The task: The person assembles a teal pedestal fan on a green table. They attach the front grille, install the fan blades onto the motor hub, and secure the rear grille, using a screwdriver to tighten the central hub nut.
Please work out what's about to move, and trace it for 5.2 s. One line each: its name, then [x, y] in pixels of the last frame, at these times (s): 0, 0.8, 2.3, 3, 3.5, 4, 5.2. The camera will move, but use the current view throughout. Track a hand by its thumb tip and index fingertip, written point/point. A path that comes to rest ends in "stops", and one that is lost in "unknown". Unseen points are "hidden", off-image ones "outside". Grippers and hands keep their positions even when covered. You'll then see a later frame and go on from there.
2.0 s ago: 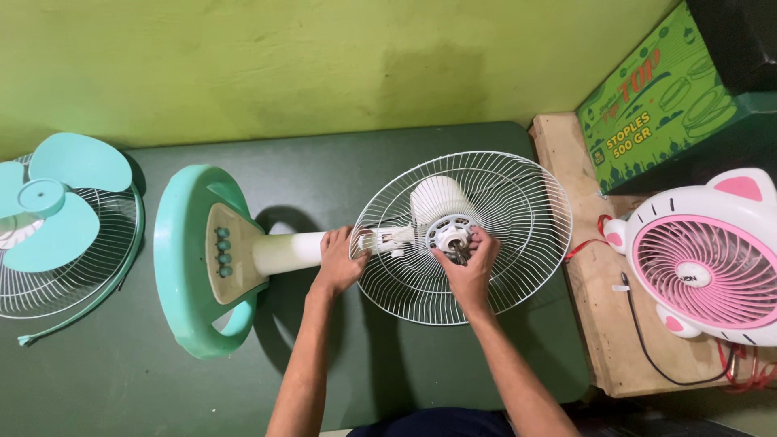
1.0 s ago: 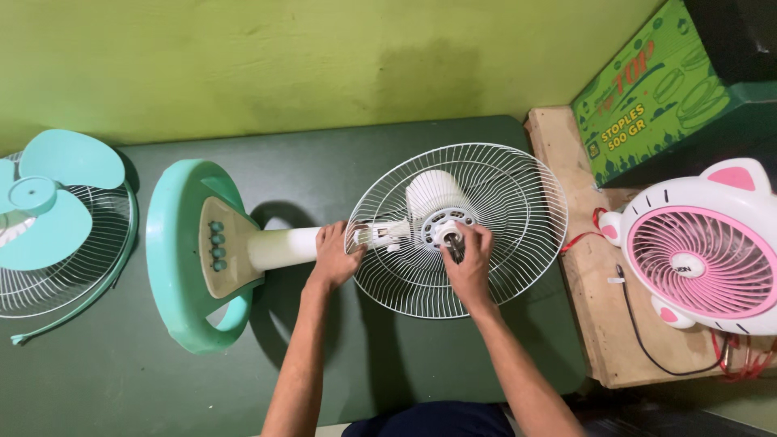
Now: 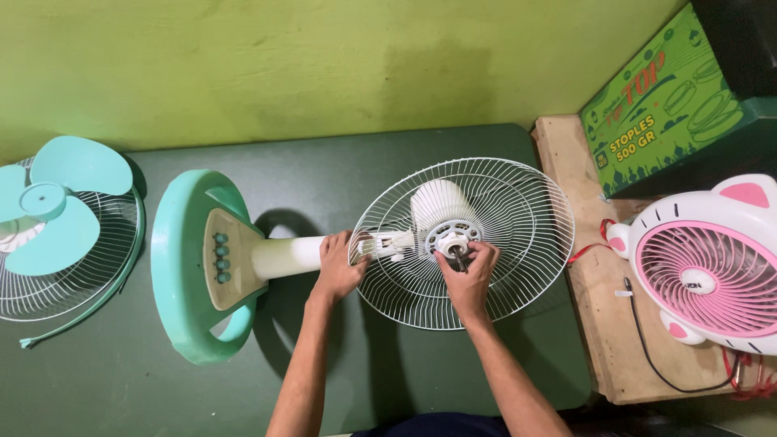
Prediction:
right hand: [436, 255]/[470, 242] [445, 265]/[478, 235] [436, 264]/[450, 242] [433, 260]/[463, 246] [464, 272]/[445, 245] [437, 265]/[467, 243] [444, 267]/[459, 242]

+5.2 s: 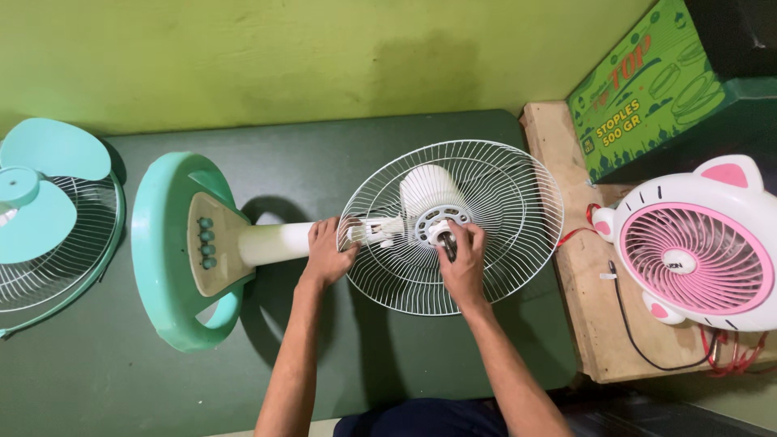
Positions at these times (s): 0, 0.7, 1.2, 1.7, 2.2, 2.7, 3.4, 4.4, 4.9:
white plastic lock nut: [441, 232] [442, 232] [442, 241] [461, 234] stops
left hand: [358, 245]/[357, 223] [359, 246]/[356, 224] [345, 257]/[317, 236] [452, 254]/[447, 224] [475, 244]/[444, 238] [473, 244]/[441, 234] [471, 244]/[442, 236] [462, 249]/[446, 227] [473, 242]/[446, 229]
right hand: [437, 248]/[452, 221] [429, 250]/[458, 232] [483, 242]/[504, 216] [541, 201]/[536, 197] [539, 201]/[529, 196] [539, 205]/[531, 199] stops

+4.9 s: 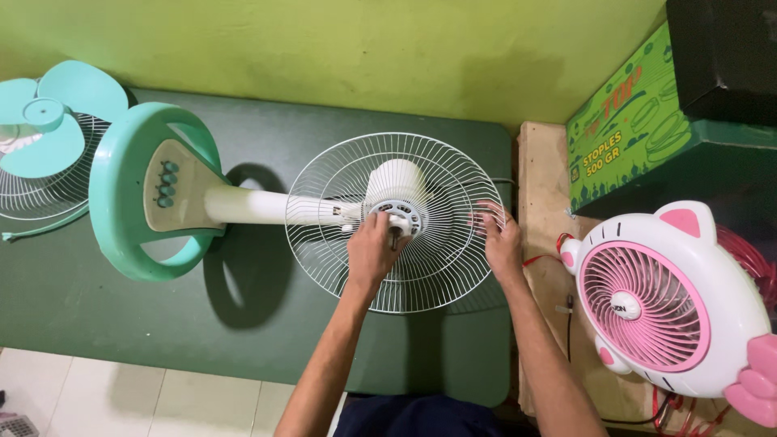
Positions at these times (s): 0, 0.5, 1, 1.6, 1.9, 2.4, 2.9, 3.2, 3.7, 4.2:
white plastic lock nut: [397, 226] [393, 228] [403, 239] [407, 245] [405, 252] [388, 244] [351, 245] [279, 248] [6, 337] outside
white wire rear grille: [396, 221] [395, 222] [398, 224] [401, 232] [403, 234] [404, 238] [409, 231] stops
left hand: [412, 239]/[388, 222] [403, 238]/[392, 219] [410, 248]/[404, 232] [402, 256]/[412, 243] [399, 258]/[407, 246] [386, 248]/[384, 233] [357, 245]/[348, 226] [292, 249]/[277, 225] [50, 327]/[20, 300] outside
right hand: [485, 215]/[479, 204] [485, 214]/[479, 205] [487, 217]/[481, 208] [489, 218]/[480, 210] [489, 216]/[480, 208] [484, 214]/[489, 200] [440, 211]/[439, 206] [312, 240]/[304, 226] [58, 348]/[3, 319] outside

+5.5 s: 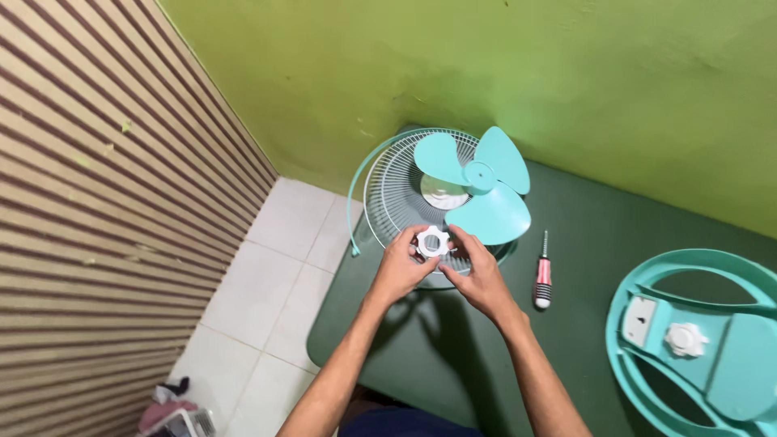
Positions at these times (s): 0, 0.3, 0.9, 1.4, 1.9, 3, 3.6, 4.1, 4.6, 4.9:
white plastic lock nut: [432, 242] [428, 230] [434, 230] [439, 223] [446, 216] [445, 210] [430, 183] stops
left hand: [438, 258]/[426, 226] [424, 239]/[417, 208] [426, 234]/[427, 205] [434, 227]/[433, 199] [442, 218]/[438, 192] [432, 208]/[434, 195] [679, 361]/[696, 349] outside outside outside
right hand: [441, 268]/[450, 224] [443, 270]/[453, 246] [432, 278]/[445, 253] [433, 274]/[444, 251] [434, 272]/[444, 250] [469, 260]/[469, 264] outside outside outside outside

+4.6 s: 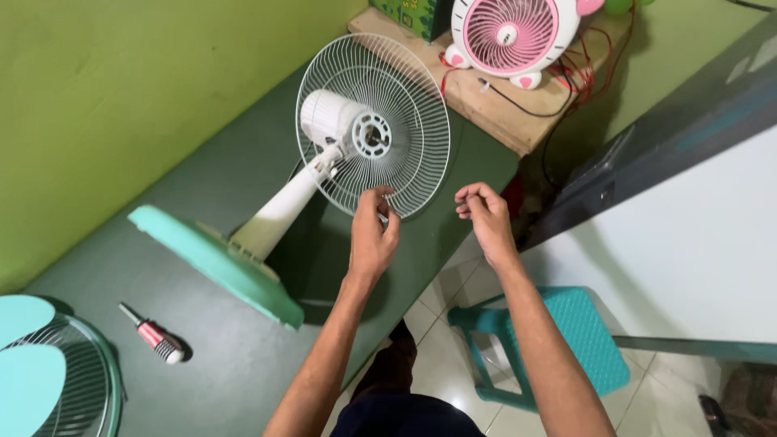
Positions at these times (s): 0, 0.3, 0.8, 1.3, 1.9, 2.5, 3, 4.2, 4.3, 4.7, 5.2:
white wire rear grille: [373, 130] [373, 130] [373, 130] [360, 137] [363, 141] [371, 147] [367, 147] outside outside outside outside
left hand: [390, 210]/[388, 189] [379, 159]/[374, 147] [385, 135]/[372, 125] [384, 117]/[369, 119] [379, 106]/[368, 113] [384, 113]/[374, 124] [382, 113]/[375, 121] outside outside outside outside
right hand: [469, 192]/[460, 198] [441, 143]/[448, 154] [420, 91]/[417, 97] [410, 48]/[416, 29] [414, 66]/[403, 68] [414, 63]/[403, 67] [414, 67]/[402, 70] [119, 306]/[110, 306] [97, 370]/[85, 364] outside outside

